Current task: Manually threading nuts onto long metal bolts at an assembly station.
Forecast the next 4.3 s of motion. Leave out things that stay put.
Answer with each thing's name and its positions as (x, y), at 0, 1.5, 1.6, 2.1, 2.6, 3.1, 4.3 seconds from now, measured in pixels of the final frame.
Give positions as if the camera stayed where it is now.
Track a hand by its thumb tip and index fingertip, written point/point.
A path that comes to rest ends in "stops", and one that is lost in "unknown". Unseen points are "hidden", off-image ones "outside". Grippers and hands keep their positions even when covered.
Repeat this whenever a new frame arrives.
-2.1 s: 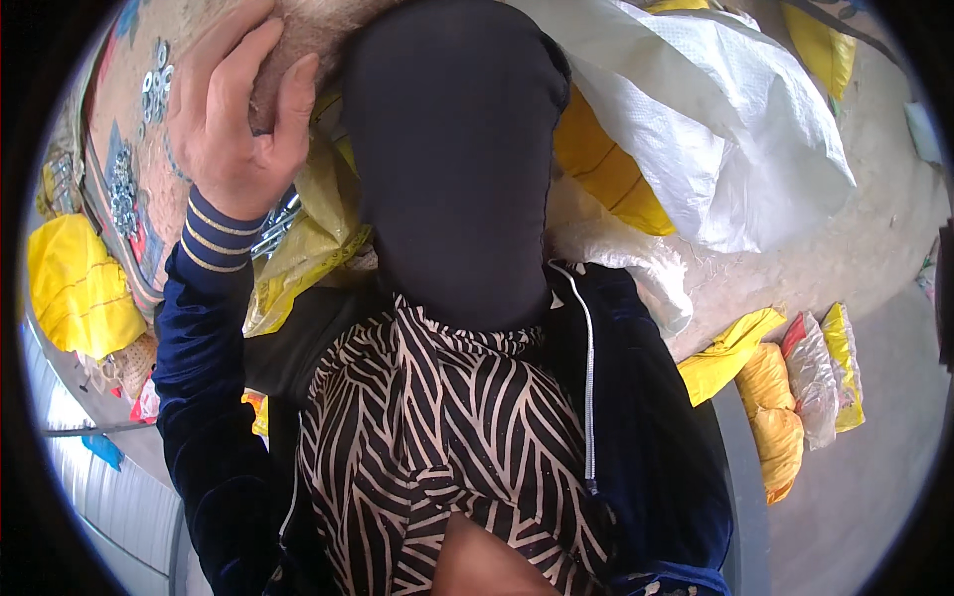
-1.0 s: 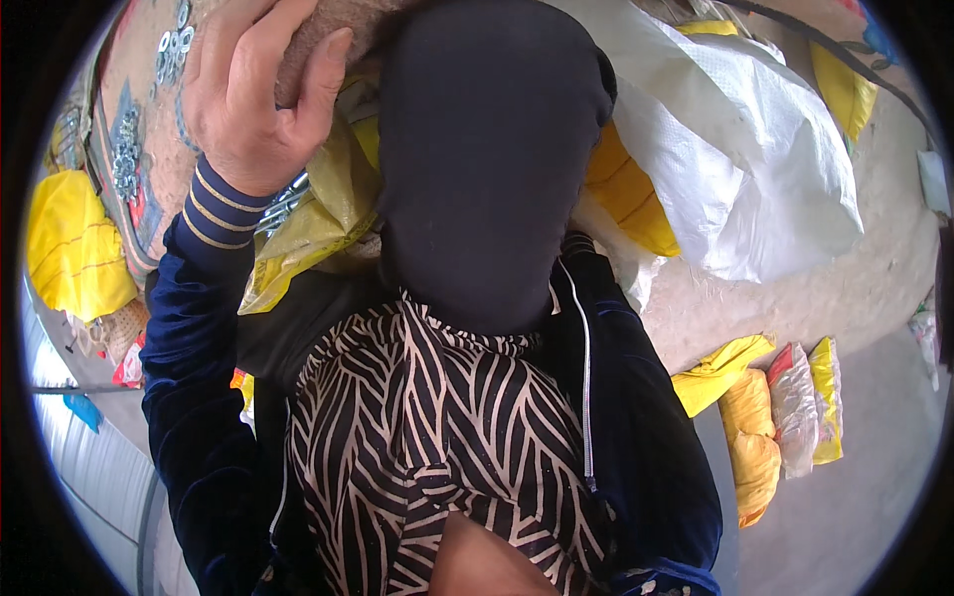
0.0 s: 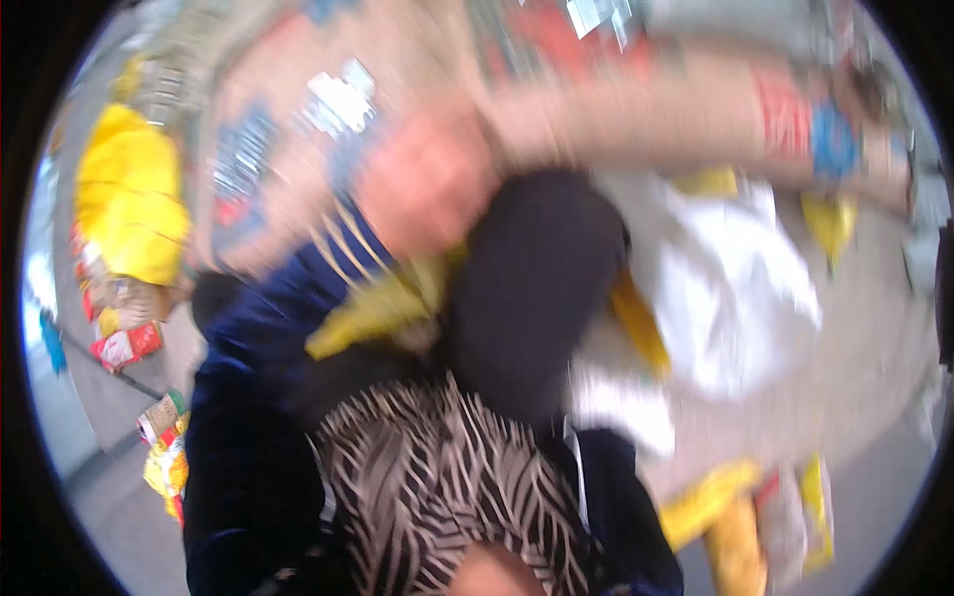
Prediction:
handful of small metal nuts: hidden hidden hidden (657, 452) (372, 95) (317, 133) (327, 129)
left hand: (472, 169)/(479, 150) (528, 198)/(526, 168) (532, 196)/(529, 171) (389, 202)/(386, 189) (277, 132)/(278, 117) (280, 150)/(279, 130) (262, 130)/(269, 111)

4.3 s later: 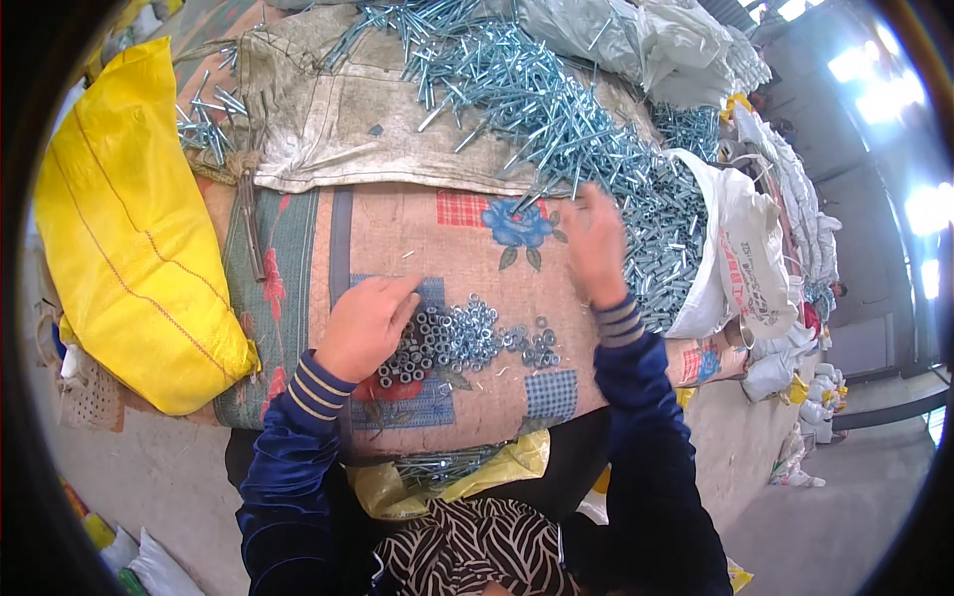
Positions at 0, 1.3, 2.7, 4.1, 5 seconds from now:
bunch of long metal bolts: hidden hidden (573, 149) (571, 157) (578, 175)
left hand: (419, 301)/(421, 280) (412, 289)/(409, 283) (417, 287)/(412, 288) (419, 280)/(412, 284) (412, 272)/(405, 272)
right hand: (567, 210)/(588, 199) (550, 146)/(605, 141) (565, 188)/(609, 163) (562, 203)/(592, 181) (582, 212)/(596, 203)

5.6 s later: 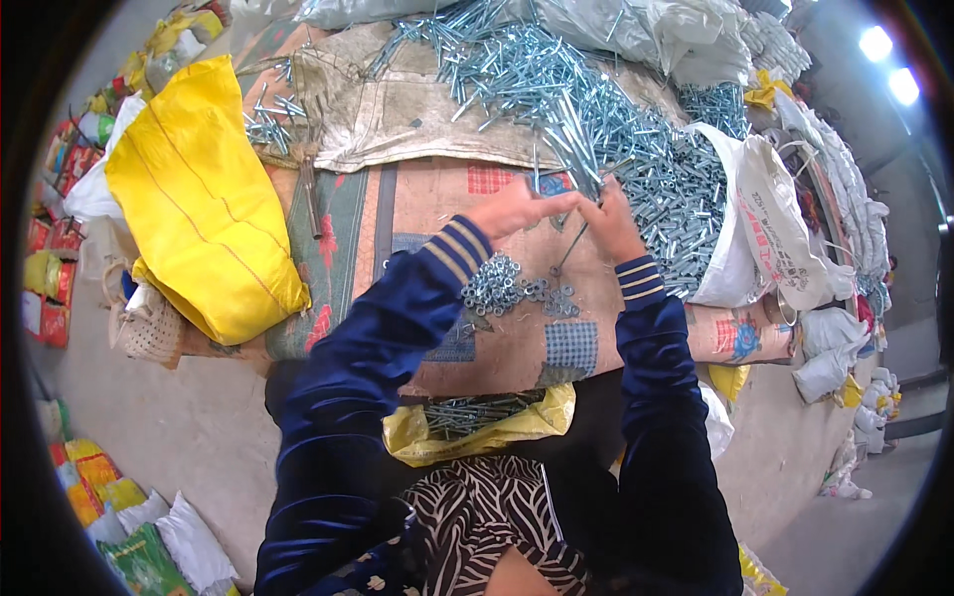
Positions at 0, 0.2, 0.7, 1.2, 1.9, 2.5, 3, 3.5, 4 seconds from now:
bunch of long metal bolts: (575, 152) (558, 157) (555, 174) (571, 184) (591, 189) (593, 190) (594, 198) (588, 213) (551, 224)
left hand: (577, 196)/(569, 194) (586, 156)/(580, 148) (575, 170)/(570, 159) (574, 151)/(583, 161) (500, 149)/(516, 157) (535, 198)/(553, 223) (570, 217)/(595, 259) (580, 181)/(594, 183) (578, 231)/(572, 217)
right hand: (579, 200)/(594, 181) (563, 197)/(578, 166) (538, 211)/(561, 172) (538, 206)/(564, 173) (566, 194)/(576, 179) (581, 174)/(584, 169) (586, 179)/(594, 173) (588, 219)/(609, 199) (604, 249)/(575, 228)

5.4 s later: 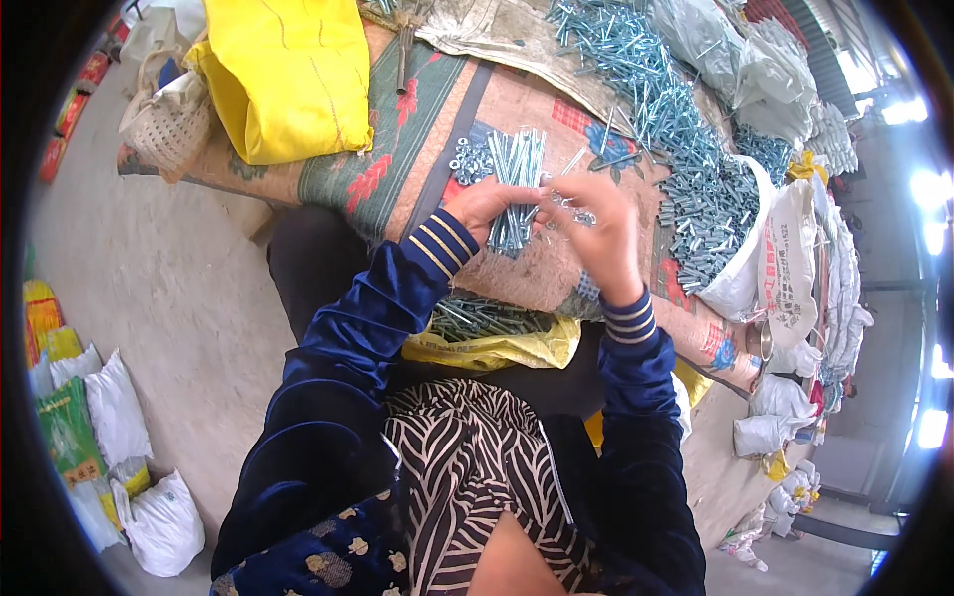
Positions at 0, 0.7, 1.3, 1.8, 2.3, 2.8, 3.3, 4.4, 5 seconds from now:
bunch of long metal bolts: (514, 191) (521, 188) (554, 195) (504, 175) (548, 222) (547, 245) (499, 186) (482, 249) (481, 268)
short metal sleeve: hidden hidden hidden hidden hidden hidden hidden (635, 226) (561, 240)
left hand: (539, 184)/(545, 186) (545, 192)/(549, 189) (578, 216)/(577, 213) (528, 181)/(538, 173) (570, 249)/(572, 246) (546, 297)/(545, 287) (505, 237)/(506, 226) (483, 291)/(499, 274) (470, 317)/(495, 304)
right hand: (548, 202)/(554, 190) (626, 141)/(629, 126) (538, 126)/(551, 133) (542, 223)/(540, 206) (575, 158)/(555, 149) (565, 187)/(557, 177) (708, 236)/(731, 238) (628, 233)/(630, 225) (572, 243)/(559, 228)

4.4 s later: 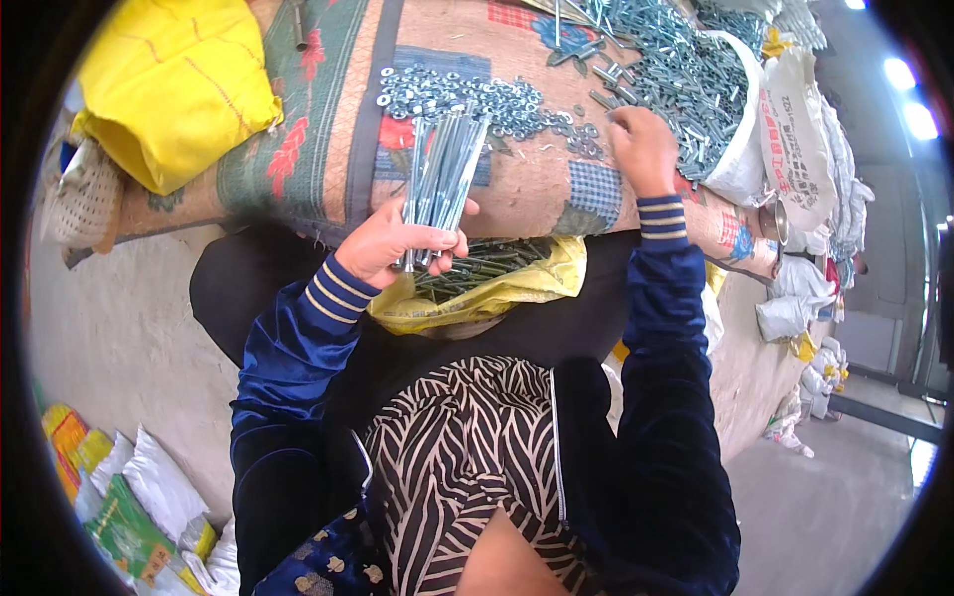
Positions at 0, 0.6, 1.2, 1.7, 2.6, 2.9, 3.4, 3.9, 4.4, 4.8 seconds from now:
bunch of long metal bolts: (440, 186) (443, 210) (411, 171) (384, 164) (392, 166) (395, 165) (391, 162) (392, 163) (378, 161) (379, 156)
long metal bolt: hidden (485, 205) (496, 175) (448, 145) (473, 157) (471, 163) (466, 160) (469, 158) (457, 140) (465, 141)
short metal sleeve: (614, 116) (532, 149) (464, 200) (431, 178) (438, 196) (439, 196) (435, 193) (437, 191) (428, 179) (430, 179)
left hand: (454, 236)/(469, 210) (446, 273)/(474, 247) (441, 215)/(449, 201) (418, 192)/(424, 181) (424, 207)/(426, 195) (427, 209)/(432, 200) (423, 207)/(426, 197) (425, 205)/(427, 196) (419, 197)/(422, 185) (417, 196)/(417, 185)
right hand: (609, 126)/(609, 117) (546, 150)/(525, 135) (463, 213)/(458, 187) (564, 121)/(568, 114) (550, 106)/(546, 103) (527, 118)/(523, 103) (522, 112)/(521, 96) (528, 111)/(522, 95) (511, 107)/(510, 88) (526, 100)/(527, 89)

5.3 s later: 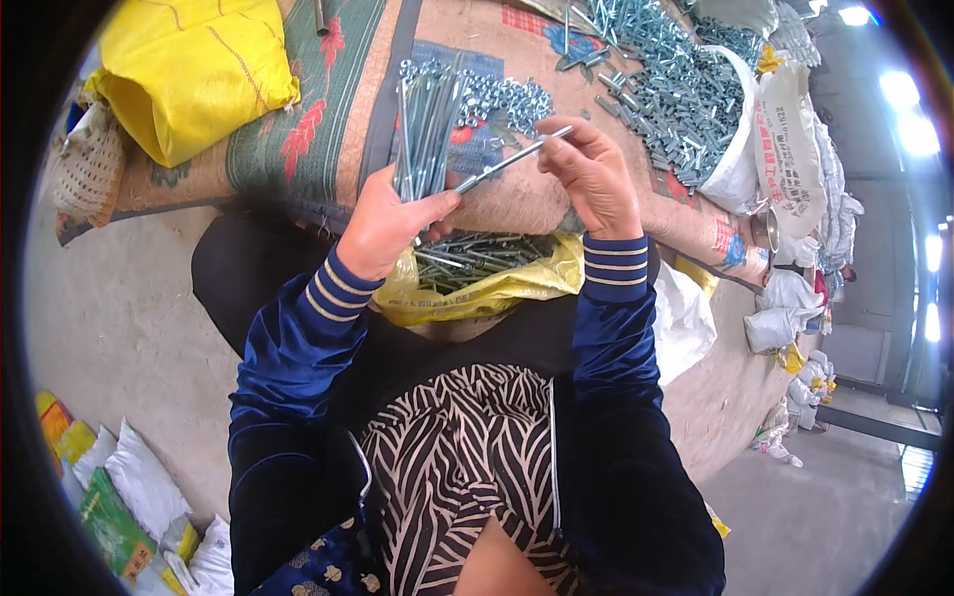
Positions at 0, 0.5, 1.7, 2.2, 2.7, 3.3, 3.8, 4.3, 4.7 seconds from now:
bunch of long metal bolts: (425, 142) (440, 134) (443, 137) (463, 145) (457, 145) (432, 182) (456, 196) (441, 166) (445, 173)
long metal bolt: (510, 161) (516, 158) (509, 159) (525, 165) (541, 171) hidden hidden hidden hidden
short metal sleeve: (468, 183) (477, 177) (471, 184) (477, 183) (492, 192) hidden hidden hidden hidden
small metal nut: (543, 142) (504, 163) (490, 169) (499, 175) (518, 179) hidden hidden hidden hidden
short metal sleeve: hidden hidden hidden hidden hidden (606, 88) (549, 146) (549, 111) (540, 126)
left hand: (455, 197)/(455, 184) (463, 196)/(460, 181) (460, 202)/(460, 186) (467, 198)/(469, 177) (472, 204)/(472, 184) (449, 225)/(447, 221) (466, 249)/(469, 244) (459, 205)/(468, 203) (458, 219)/(465, 217)
right hand: (550, 141)/(542, 126) (517, 141)/(509, 152) (521, 134)/(511, 138) (498, 169)/(488, 169) (499, 176)/(508, 177) (600, 99)/(601, 90) (560, 148)/(539, 138) (550, 121)/(551, 110) (554, 131)/(542, 115)

